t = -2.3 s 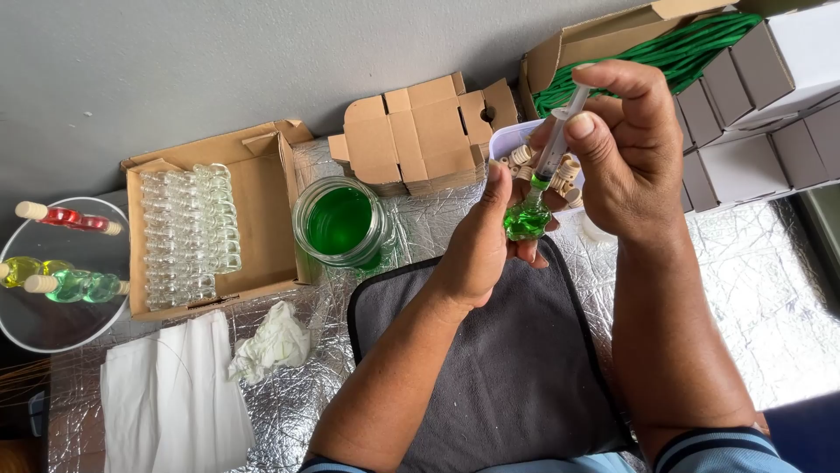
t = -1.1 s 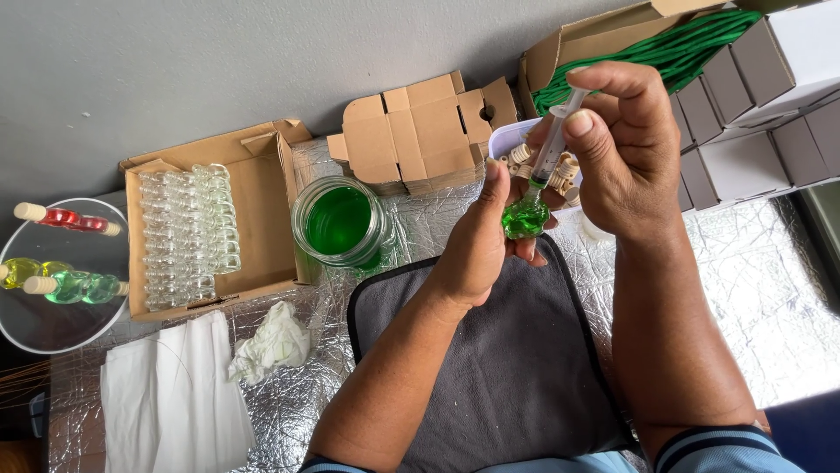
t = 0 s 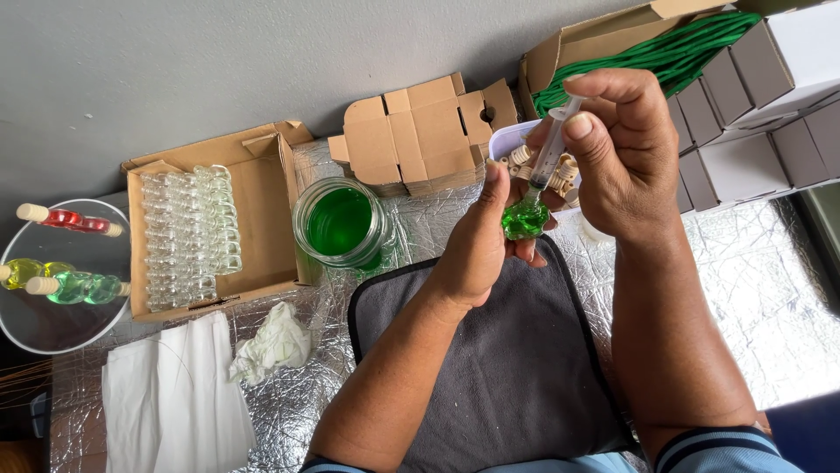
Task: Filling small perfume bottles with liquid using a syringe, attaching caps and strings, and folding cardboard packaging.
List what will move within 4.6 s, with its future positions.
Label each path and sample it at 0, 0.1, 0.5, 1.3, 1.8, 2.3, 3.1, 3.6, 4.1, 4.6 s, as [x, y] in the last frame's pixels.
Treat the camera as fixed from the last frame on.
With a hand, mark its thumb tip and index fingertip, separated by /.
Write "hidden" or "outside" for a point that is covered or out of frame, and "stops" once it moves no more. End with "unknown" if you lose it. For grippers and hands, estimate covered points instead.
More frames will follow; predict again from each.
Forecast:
clear plastic syringe: [553, 145] [553, 144] [551, 147] [548, 161] [542, 170] [543, 168] stops
right hand: [577, 121]/[575, 92] [577, 121]/[575, 92] [576, 123]/[576, 95] [571, 150]/[580, 117] [565, 162]/[573, 134] [567, 160]/[575, 136] [569, 152]/[581, 131] stops

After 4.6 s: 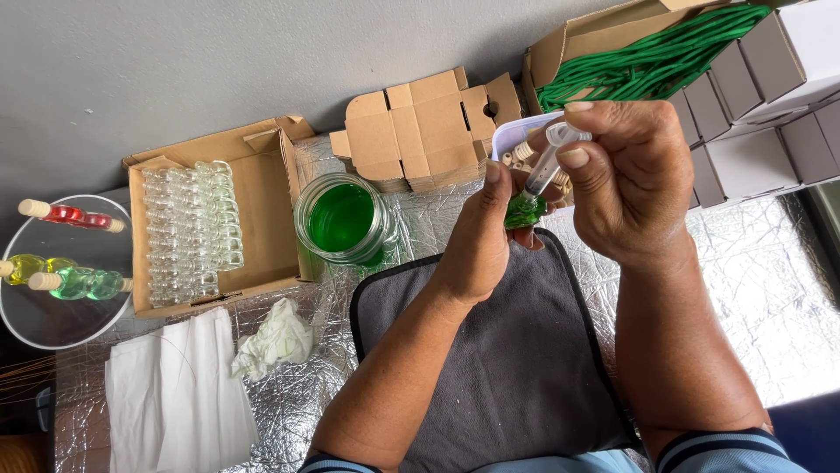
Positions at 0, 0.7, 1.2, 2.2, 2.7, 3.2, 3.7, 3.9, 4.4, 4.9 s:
small glass perfume bottle with green liquid: [524, 210] [525, 208] [527, 220] [519, 340] [509, 320] [510, 326] [509, 325] [508, 326] [508, 326] [507, 318]
clear plastic syringe: [549, 159] [551, 157] [570, 182] [551, 368] [649, 149] [619, 151] [614, 154] [614, 158] [625, 177] [625, 177]
left hand: [493, 165]/[551, 188] [492, 166]/[553, 191] [495, 175]/[560, 196] [546, 361]/[546, 353] [534, 332]/[538, 324] [534, 339]/[537, 328] [535, 340]/[537, 327] [534, 340]/[536, 328] [535, 340]/[537, 329] [530, 338]/[532, 319]
right hand: [572, 149]/[582, 122] [577, 144]/[590, 117] [601, 162]/[620, 128] [560, 334]/[566, 302] [650, 138]/[651, 114] [620, 151]/[620, 138] [618, 162]/[608, 134] [636, 158]/[612, 129] [618, 244]/[612, 214] [609, 253]/[612, 225]

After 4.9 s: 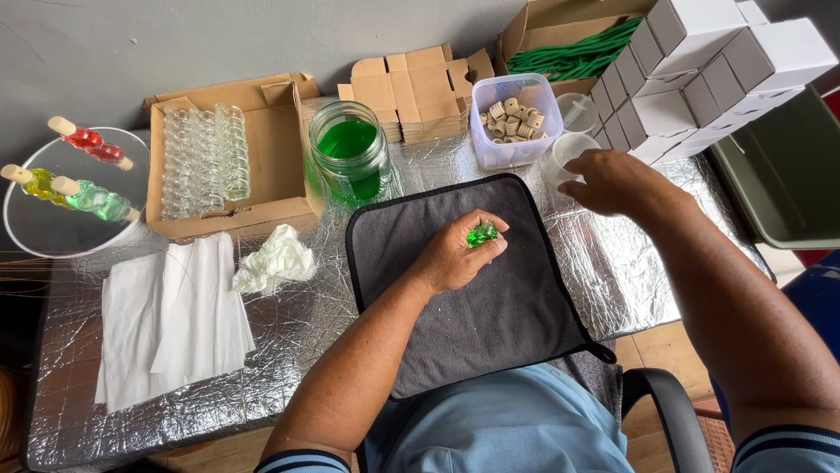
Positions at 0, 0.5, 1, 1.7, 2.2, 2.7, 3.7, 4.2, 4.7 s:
tiny translucent plastic stopper: hidden hidden hidden hidden [587, 176] [561, 180] [579, 155] [480, 221] [475, 222]
left hand: [501, 248]/[502, 235] [500, 246]/[501, 232] [500, 246]/[501, 231] [480, 208]/[498, 222] [481, 208]/[499, 223] [478, 209]/[502, 228] [474, 207]/[502, 227] [469, 198]/[498, 217] [467, 200]/[499, 221]
right hand: [563, 187]/[566, 170] [568, 190]/[564, 169] [562, 190]/[562, 168] [559, 188]/[567, 176] [564, 188]/[566, 172] [568, 184]/[562, 181] [587, 161]/[581, 151] [482, 220]/[474, 214] [471, 230]/[465, 230]

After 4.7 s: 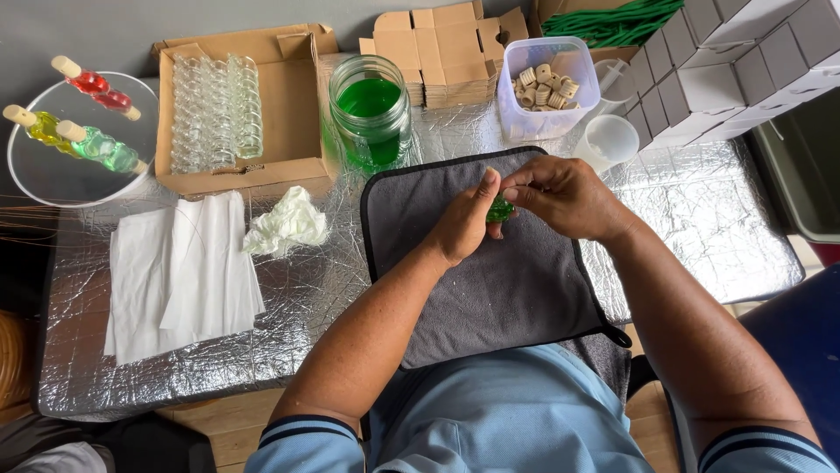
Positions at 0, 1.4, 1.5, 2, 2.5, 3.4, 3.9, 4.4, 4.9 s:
small glass perfume bottle with green liquid: [499, 209] [501, 212] [498, 210] [486, 200] [483, 200] [470, 187] [466, 169] [482, 152] [480, 85]
tiny translucent plastic stopper: [501, 192] [502, 194] [500, 192] [487, 186] hidden hidden [452, 150] hidden hidden
left hand: [492, 169]/[522, 194] [494, 165]/[528, 211] [491, 168]/[518, 198] [489, 163]/[510, 191] [487, 165]/[506, 194] [463, 150]/[492, 175] [435, 130]/[484, 150] [470, 114]/[501, 133] [450, 59]/[499, 67]
right hand: [496, 200]/[490, 200] [501, 199]/[497, 196] [499, 193]/[492, 193] [514, 170]/[511, 179] [512, 177]/[507, 175] [506, 182]/[501, 184] stops

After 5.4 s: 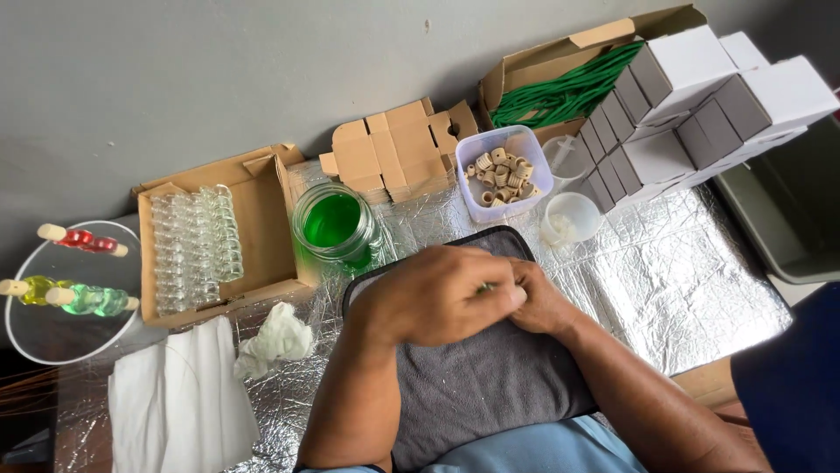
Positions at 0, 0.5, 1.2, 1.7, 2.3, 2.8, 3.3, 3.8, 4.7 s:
small glass perfume bottle with green liquid: [486, 288] [181, 269] [173, 243] [440, 233] [464, 294] [225, 219] [294, 202] [352, 189] [384, 195]
tiny translucent plastic stopper: hidden [132, 292] [131, 263] hidden hidden [183, 233] hidden hidden hidden
left hand: [518, 296]/[482, 302] [96, 310]/[153, 247] [115, 279]/[145, 221] [420, 235]/[469, 243] [489, 308]/[472, 315] [164, 241]/[199, 189] [465, 235]/[494, 237] [317, 173]/[366, 166] [367, 165]/[409, 175]
right hand: [490, 296]/[490, 300] [473, 287]/[465, 280] [472, 288]/[464, 280] [472, 286]/[465, 284] [484, 299]/[491, 299] [470, 282]/[462, 280] stops

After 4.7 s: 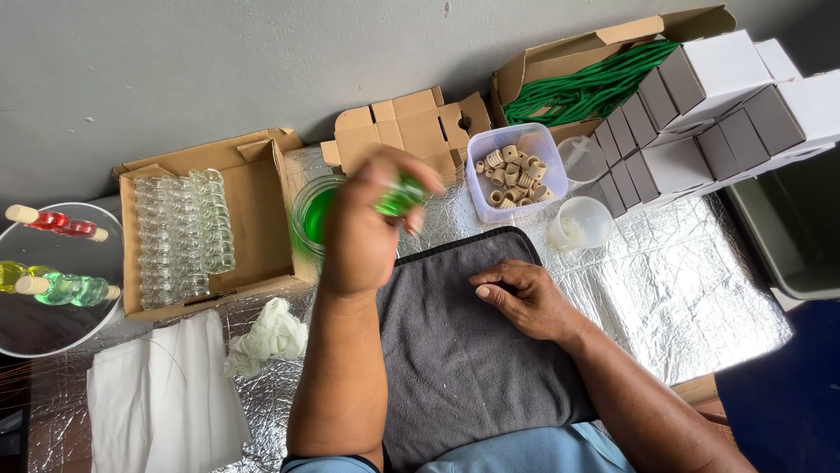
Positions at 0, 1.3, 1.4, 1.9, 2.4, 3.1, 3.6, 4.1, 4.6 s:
small glass perfume bottle with green liquid: [399, 197] [430, 199] [329, 178] [294, 178] [258, 179] [301, 168] [269, 175] [236, 183] [499, 279]
tiny translucent plastic stopper: hidden hidden [298, 176] [260, 179] [220, 183] [265, 166] [231, 177] [197, 188] hidden
left hand: [384, 165]/[426, 176] [409, 189]/[456, 181] [275, 173]/[329, 146] [499, 293]/[507, 311] [199, 188]/[246, 147] [243, 162]/[295, 133] [506, 250]/[529, 267] [174, 193]/[217, 152] [530, 281]/[530, 302]

